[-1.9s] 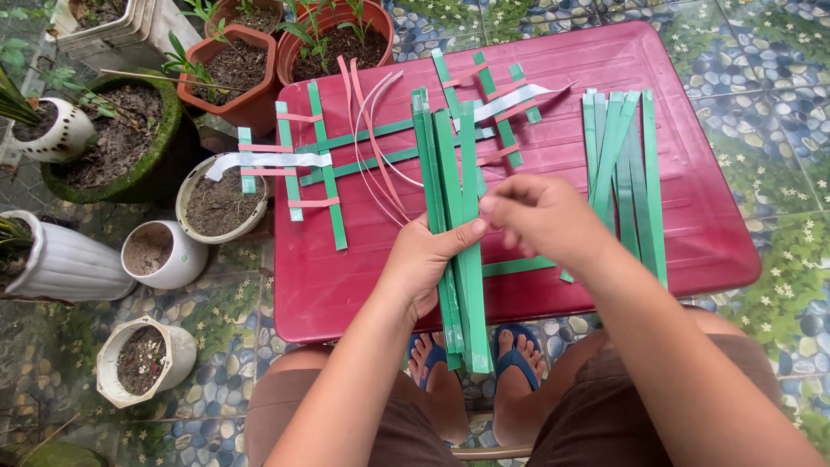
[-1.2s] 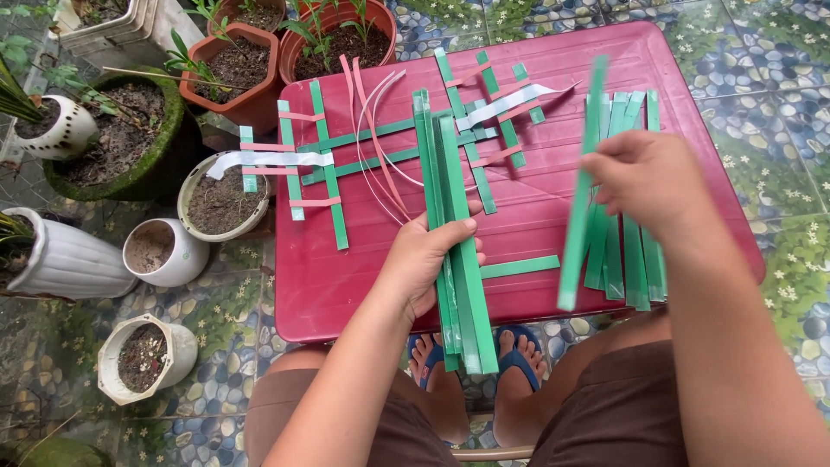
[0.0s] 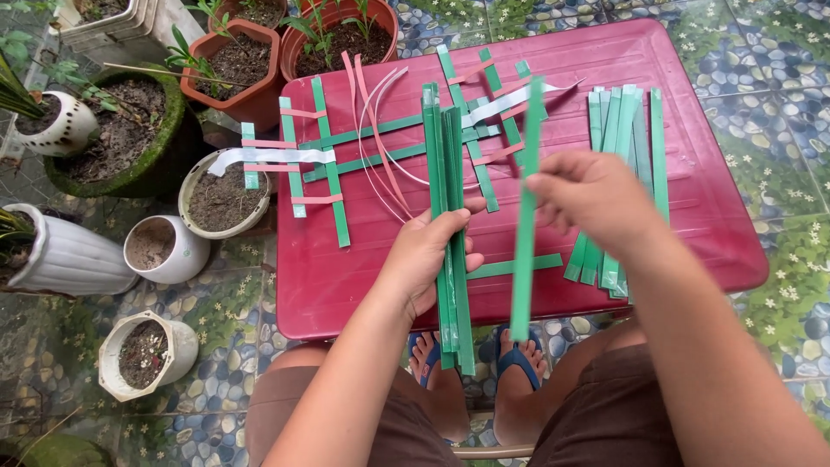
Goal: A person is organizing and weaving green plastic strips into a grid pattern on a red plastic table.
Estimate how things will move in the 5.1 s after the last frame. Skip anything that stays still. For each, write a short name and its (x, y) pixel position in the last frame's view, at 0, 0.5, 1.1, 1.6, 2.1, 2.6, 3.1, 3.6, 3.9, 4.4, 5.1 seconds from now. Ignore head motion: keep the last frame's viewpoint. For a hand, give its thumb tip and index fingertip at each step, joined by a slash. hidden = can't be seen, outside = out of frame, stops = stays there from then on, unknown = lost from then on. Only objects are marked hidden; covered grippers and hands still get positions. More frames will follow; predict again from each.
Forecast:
bundle of green plastic strips: (449, 228) (454, 226) (452, 227) (446, 232) (452, 232) (450, 236) (455, 232) (453, 231) (453, 227) (369, 205) (212, 186)
green plastic strip: (527, 210) (632, 198) hidden hidden hidden hidden hidden hidden hidden hidden hidden
green plastic strip: hidden hidden (483, 234) (604, 200) (620, 187) hidden hidden hidden hidden hidden hidden
green plastic strip: hidden hidden hidden hidden (478, 240) (512, 222) (617, 192) (624, 190) stops
green plastic strip: hidden hidden hidden hidden hidden hidden hidden (481, 232) (490, 213) (569, 145) (441, 278)
left hand: (470, 216)/(477, 209) (479, 214)/(480, 210) (482, 215)/(474, 212) (473, 213)/(475, 205) (491, 221)/(480, 218) (471, 217)/(478, 213) (481, 221)/(483, 212) (482, 214)/(475, 211) (479, 214)/(473, 213) (384, 172)/(393, 163) (219, 156)/(228, 143)
right hand: (539, 182)/(535, 181) (622, 163)/(633, 158) (491, 206)/(484, 201) (616, 183)/(620, 176) (516, 186)/(515, 187) (516, 180)/(513, 193) (611, 162)/(638, 147) (485, 207)/(481, 202) (493, 199)/(491, 198) (593, 130)/(589, 133) (439, 255)/(426, 253)

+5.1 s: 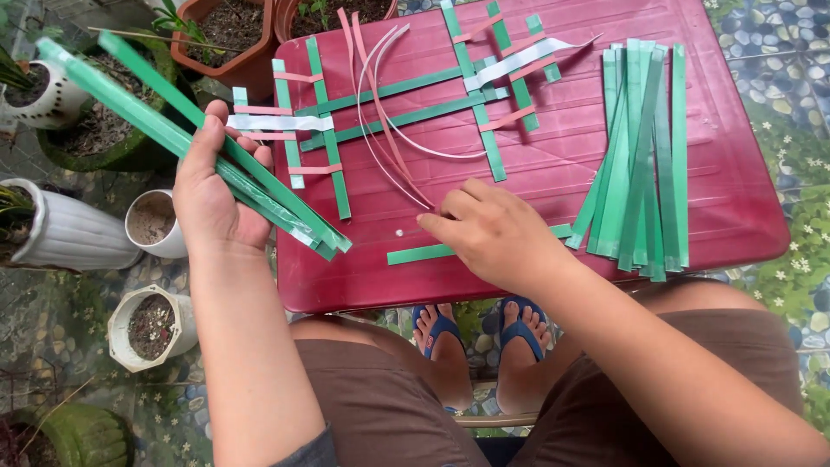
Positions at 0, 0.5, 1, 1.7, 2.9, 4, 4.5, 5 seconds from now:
bundle of green plastic strips: (207, 153) (284, 146) (419, 174) (426, 182) (429, 186) (445, 180) (438, 170) (439, 212)
green plastic strip: (447, 249) (442, 244) (437, 229) stops
green plastic strip: hidden hidden hidden (495, 166) (636, 136) hidden hidden hidden
green plastic strip: hidden hidden hidden (455, 183) (467, 198) (655, 136) stops
left hand: (213, 120)/(222, 108) (290, 113)/(300, 101) (440, 156)/(445, 141) (465, 162)/(460, 162) (472, 174)/(464, 173) (466, 163)/(466, 151) (454, 153)/(462, 146) (437, 157)/(465, 152)
right hand: (446, 225)/(432, 224) (446, 248)/(446, 249) (480, 180)/(466, 172) (502, 177)/(497, 164) (515, 177)/(505, 172) (515, 156)/(515, 159) (455, 211)/(467, 200) (493, 178)/(497, 182)

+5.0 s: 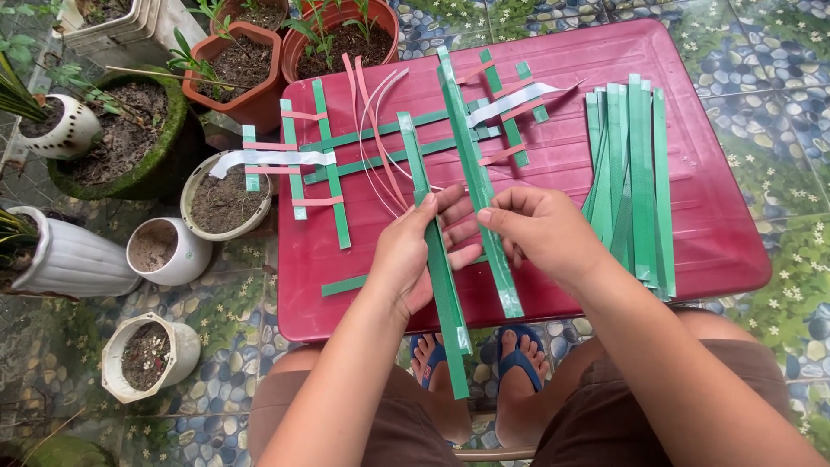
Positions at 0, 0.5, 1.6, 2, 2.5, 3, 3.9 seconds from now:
bundle of green plastic strips: (436, 246) (441, 231) (404, 190) (382, 188) (348, 187) (358, 188) (383, 190)
green plastic strip: hidden hidden hidden (399, 206) (434, 227) (494, 188) (497, 201)
left hand: (433, 195)/(460, 190) (439, 204)/(455, 184) (414, 199)/(412, 168) (385, 186)/(387, 164) (332, 181)/(333, 154) (353, 176)/(349, 157) (373, 183)/(385, 151)
right hand: (486, 215)/(490, 219) (462, 233)/(464, 221) (459, 257)/(454, 228) (460, 250)/(460, 231) (509, 266)/(508, 262) (505, 218)/(514, 247) (479, 231)/(468, 239)

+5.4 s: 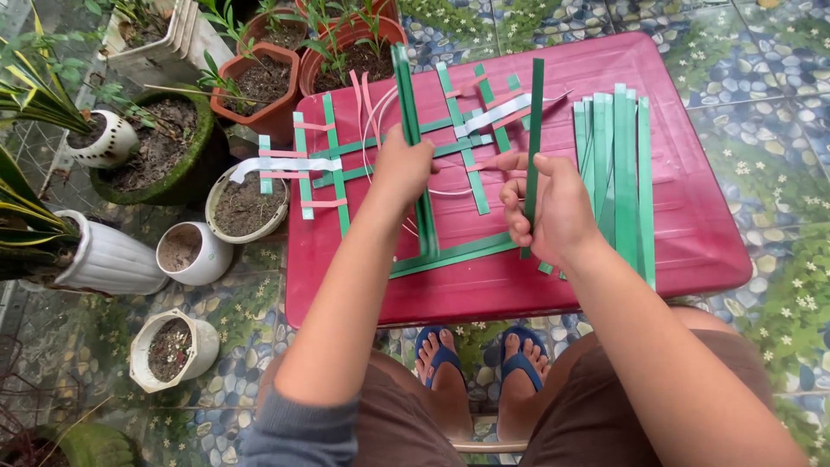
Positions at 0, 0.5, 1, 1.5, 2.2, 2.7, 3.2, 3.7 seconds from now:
bundle of green plastic strips: (414, 153) (439, 147) (447, 149) stops
green plastic strip: (438, 256) (438, 256) (438, 256) (438, 256) (444, 266) (455, 267) (401, 159) (388, 190)
green plastic strip: (533, 158) (535, 157) (449, 201) (428, 243) (460, 262) (463, 262) (398, 159) (390, 190)
green plastic strip: (454, 259) (454, 259) (454, 259) (454, 259) (459, 266) (464, 264) (405, 158) (388, 188)
left hand: (431, 143)/(418, 130) (447, 150)/(414, 126) (450, 177)/(454, 188) (376, 255)/(384, 252) (420, 273)/(425, 266) (428, 279)/(435, 274) (422, 187)/(413, 205) (429, 176)/(428, 206)
right hand: (536, 154)/(501, 161) (534, 159)/(508, 158) (454, 218)/(457, 252) (474, 242)/(469, 237) (489, 268)/(488, 254) (490, 265)/(490, 257) (562, 149)/(530, 138) (523, 176)/(506, 162)

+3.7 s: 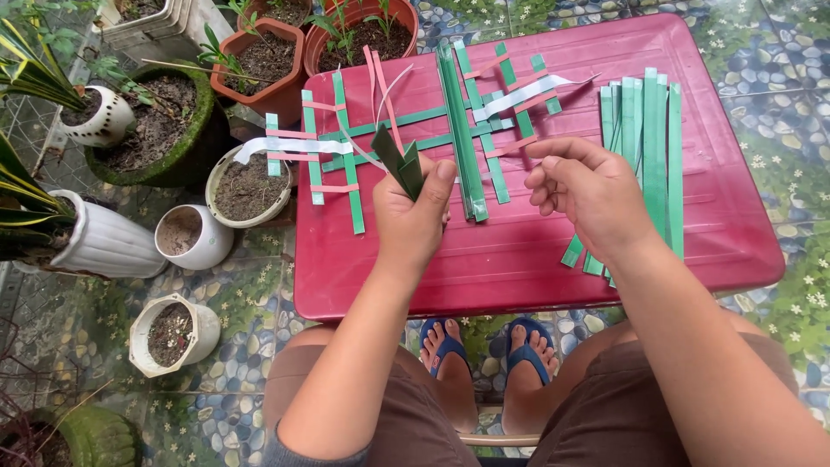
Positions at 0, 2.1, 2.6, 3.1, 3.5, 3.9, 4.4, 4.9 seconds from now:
white plastic strip: (372, 162) (372, 162) (372, 162) (372, 162) (372, 162) (372, 162) (372, 162) (412, 158)
small pink tool: hidden (289, 418) (296, 414) (208, 358) (353, 281) (639, 128) (648, 122) (648, 121)
left hand: (453, 160)/(450, 193) (315, 418)/(309, 415) (299, 420)/(293, 420) (213, 366)/(210, 347) (397, 181)/(381, 151) (414, 85)/(447, 72) (289, 122)/(346, 165) (326, 147)/(315, 101)

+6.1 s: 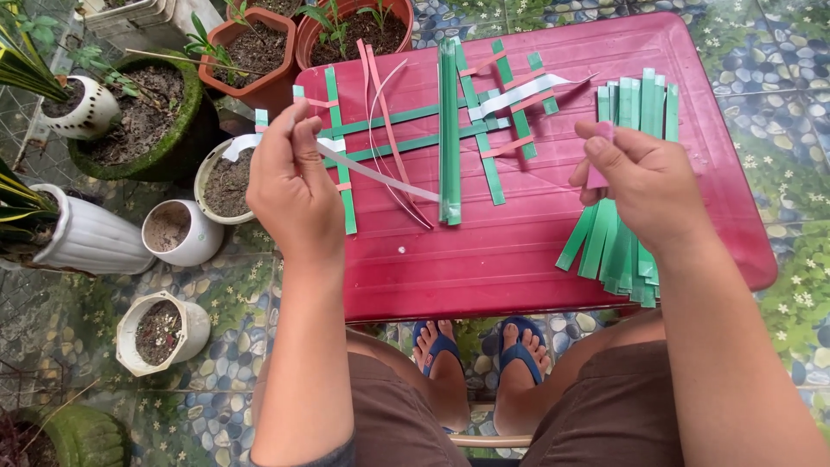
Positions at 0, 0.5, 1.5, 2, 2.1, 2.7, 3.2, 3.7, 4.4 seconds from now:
white plastic strip: (376, 176) (386, 302) (423, 299) (432, 297) (441, 290) (450, 244) (448, 239) (446, 234) (451, 240)
small pink tool: (600, 154) (529, 198) (517, 189) (502, 202) (510, 197) (551, 159) (492, 197) (567, 148) (518, 174)
left hand: (297, 129)/(304, 107) (387, 142)/(421, 143) (485, 194)/(506, 204) (490, 209)/(511, 225) (488, 215)/(509, 228) (481, 214)/(488, 244) (481, 210)/(486, 239) (473, 206)/(480, 235) (481, 211)/(487, 241)
right hand: (589, 142)/(569, 156) (519, 213)/(504, 177) (511, 192)/(493, 170) (502, 213)/(490, 201) (507, 202)/(498, 202) (548, 153)/(545, 175) (495, 195)/(481, 208) (569, 146)/(543, 134) (514, 175)/(515, 196)

